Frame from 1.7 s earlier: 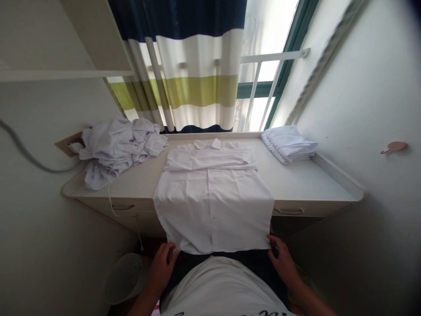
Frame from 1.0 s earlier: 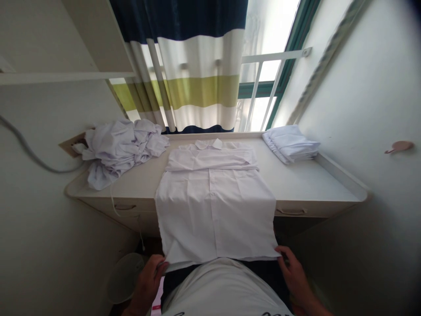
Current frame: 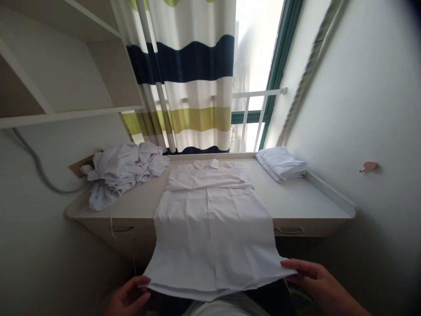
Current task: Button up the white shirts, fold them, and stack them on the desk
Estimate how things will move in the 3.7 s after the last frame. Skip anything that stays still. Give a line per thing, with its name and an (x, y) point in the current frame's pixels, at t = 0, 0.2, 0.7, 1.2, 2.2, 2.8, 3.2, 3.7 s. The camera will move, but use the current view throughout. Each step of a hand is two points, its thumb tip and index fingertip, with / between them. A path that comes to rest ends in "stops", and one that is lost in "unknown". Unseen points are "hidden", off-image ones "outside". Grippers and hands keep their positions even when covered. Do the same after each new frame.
white button-up shirt: (212, 219) (210, 227) (209, 209) (209, 180) (209, 180) (212, 179) (210, 178) (209, 179)
left hand: (148, 292)/(148, 283) (134, 281)/(133, 269) (128, 227)/(130, 228) (165, 155)/(163, 158) (183, 162)/(182, 162) (187, 180)/(187, 175) (188, 179)/(189, 173) (196, 193)/(197, 182)
right hand: (291, 276)/(283, 264) (299, 265)/(292, 257) (304, 228)/(301, 222) (249, 145)/(251, 149) (242, 156)/(246, 160) (251, 170)/(252, 173) (226, 175)/(230, 167) (221, 189)/(222, 178)

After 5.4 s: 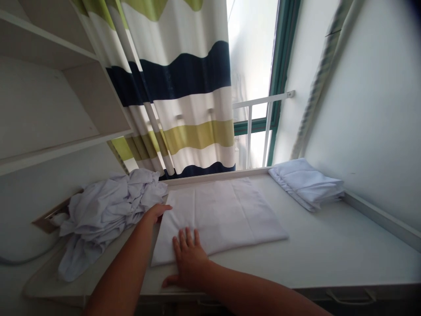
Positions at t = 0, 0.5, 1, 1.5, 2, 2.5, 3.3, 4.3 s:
white button-up shirt: (217, 217) (211, 243) (242, 232) (248, 225) (254, 224) (243, 222) stops
left hand: (177, 206)/(173, 210) (158, 243)/(158, 240) (198, 184)/(193, 182) (251, 188)/(248, 188) (248, 181)/(247, 179) (229, 203)/(229, 196) (232, 203)/(232, 193) (251, 298)/(255, 249)
right hand: (161, 287)/(174, 237) outside/(170, 295) (237, 246)/(218, 243) (285, 238)/(279, 227) (295, 227)/(292, 211) (267, 222)/(262, 208) (233, 197)/(228, 187) (251, 207)/(242, 200)

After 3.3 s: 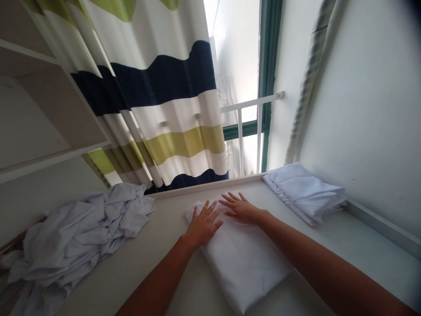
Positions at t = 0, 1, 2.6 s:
white button-up shirt: (238, 250) (239, 249) (234, 278)
left hand: (223, 224)/(224, 210) outside/(251, 290) (194, 285)/(196, 284)
right hand: (225, 214)/(220, 201) (246, 225)/(236, 217) (273, 304)/(259, 289)

